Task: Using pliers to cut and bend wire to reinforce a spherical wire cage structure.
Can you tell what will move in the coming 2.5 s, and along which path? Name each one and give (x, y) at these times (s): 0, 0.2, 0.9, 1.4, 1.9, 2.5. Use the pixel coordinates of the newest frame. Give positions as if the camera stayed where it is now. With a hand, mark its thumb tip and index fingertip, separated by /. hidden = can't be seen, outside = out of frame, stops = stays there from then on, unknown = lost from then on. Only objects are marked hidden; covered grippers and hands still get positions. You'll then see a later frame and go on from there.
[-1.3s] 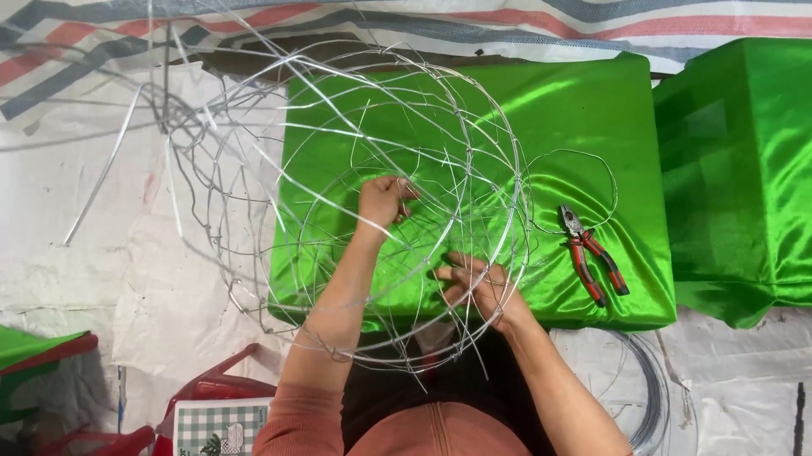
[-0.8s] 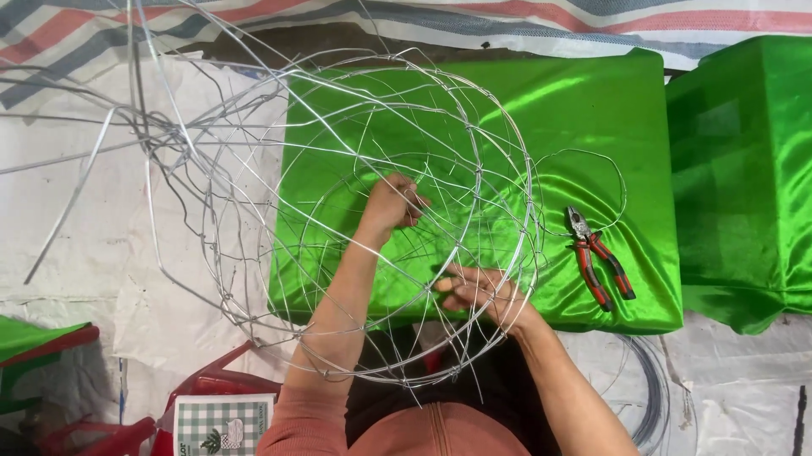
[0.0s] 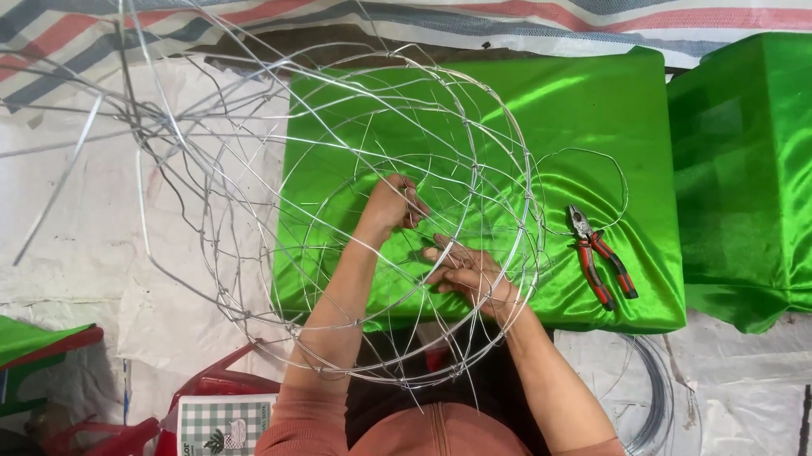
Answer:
spherical wire cage: (362, 209) (358, 202) (393, 175) (415, 159) (414, 133) (407, 167)
left hand: (412, 191)/(412, 187) (412, 188)/(413, 182) (364, 364)/(359, 300) (364, 320)/(381, 321) (368, 250)/(379, 245) (331, 297)/(341, 285)
right hand: (446, 276)/(434, 238) (447, 271)/(435, 233) (459, 226)/(458, 193) (460, 204)/(463, 173) (515, 270)/(507, 253) (493, 299)/(494, 282)

